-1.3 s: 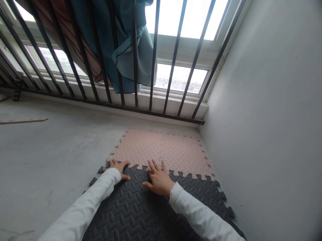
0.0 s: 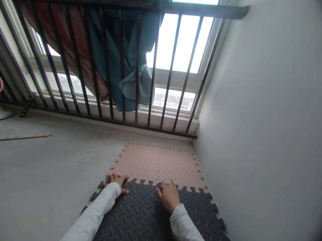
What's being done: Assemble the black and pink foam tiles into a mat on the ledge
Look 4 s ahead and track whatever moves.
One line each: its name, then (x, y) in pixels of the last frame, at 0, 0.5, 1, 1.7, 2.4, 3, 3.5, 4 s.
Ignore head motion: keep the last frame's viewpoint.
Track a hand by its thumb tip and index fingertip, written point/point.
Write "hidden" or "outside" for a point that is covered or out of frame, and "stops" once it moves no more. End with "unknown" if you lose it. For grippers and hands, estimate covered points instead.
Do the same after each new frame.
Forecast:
black foam tile: (128, 213) (128, 213) (110, 222) (112, 219) (112, 215) (114, 213) (115, 211) (115, 209)
black foam tile: (194, 213) (194, 213) (191, 239) (187, 236) (186, 233) (187, 233) stops
left hand: (127, 192)/(126, 176) (136, 224)/(138, 206) outside outside outside outside outside outside
right hand: (155, 189)/(158, 181) outside/(202, 233) outside outside outside outside outside outside

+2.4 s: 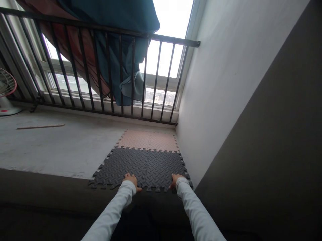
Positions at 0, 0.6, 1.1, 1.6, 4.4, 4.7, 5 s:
black foam tile: (121, 166) (121, 167) (122, 166) (121, 166) (70, 168) stops
left hand: (141, 191)/(132, 174) (142, 190)/(133, 175) (140, 188)/(135, 176) (139, 187)/(136, 175) (81, 181)/(81, 183) (77, 189)/(79, 190) (95, 170)/(94, 172)

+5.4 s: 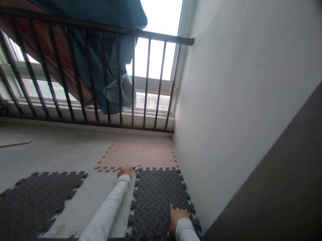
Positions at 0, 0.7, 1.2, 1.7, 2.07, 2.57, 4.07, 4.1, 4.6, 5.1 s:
pink foam tile: (121, 156) (122, 153) (110, 133) (23, 183) (9, 215) outside outside stops
pink foam tile: (158, 155) (158, 155) (158, 155) (158, 155) (158, 155) (158, 155) (165, 139) (165, 138) (104, 130) (21, 208)
left hand: (131, 171)/(131, 170) (133, 160)/(131, 158) (97, 128)/(93, 130) outside outside (31, 233)/(42, 230) (155, 134)/(156, 134) (155, 132)/(156, 132) (69, 127)/(71, 125) (16, 227)/(24, 218)
right hand: outside/(170, 203) outside/(170, 204) outside/(170, 204) (171, 237)/(169, 204) (171, 237)/(170, 203) (171, 239)/(170, 204) (163, 222)/(169, 206) (164, 224)/(169, 205) outside/(169, 202) (171, 237)/(170, 204)

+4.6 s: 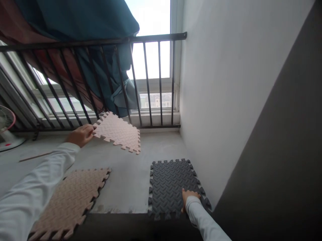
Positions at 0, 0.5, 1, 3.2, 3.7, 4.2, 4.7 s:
black foam tile: (175, 185) (175, 183) (173, 185) (60, 203) stops
pink foam tile: (118, 133) (72, 194) (70, 193) outside stops
left hand: (92, 133)/(93, 131) (72, 206)/(75, 201) (85, 215)/(89, 213) outside (179, 240)/outside outside (179, 240)/(180, 237)
right hand: (185, 217)/(181, 188) (185, 214)/(182, 189) (185, 215)/(184, 191) outside/(128, 240) outside outside outside

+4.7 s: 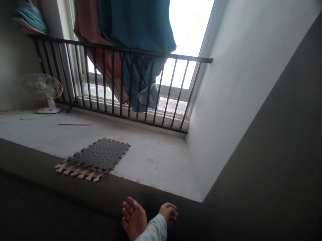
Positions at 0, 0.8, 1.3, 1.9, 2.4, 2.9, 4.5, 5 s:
black foam tile: (101, 155) (101, 155) (142, 163) (171, 180) (171, 176) (174, 175) (173, 172) (173, 172)
pink foam tile: (82, 168) (82, 168) (82, 168) (82, 168) (82, 168) (82, 168) (82, 168) (93, 160)
left hand: (172, 208)/(174, 206) (107, 173)/(104, 172) (162, 182)/(160, 180) (153, 196)/(151, 185) (152, 193)/(153, 184) (155, 190)/(157, 182) (136, 178)/(141, 174) unknown

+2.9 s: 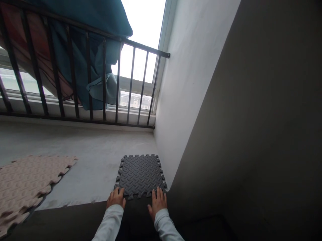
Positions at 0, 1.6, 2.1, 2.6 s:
pink foam tile: (28, 182) (28, 182) (18, 184) (9, 186)
left hand: (120, 199)/(123, 189) (92, 196)/(100, 188) unknown
right hand: (147, 205)/(153, 190) (147, 192)/(149, 182) stops

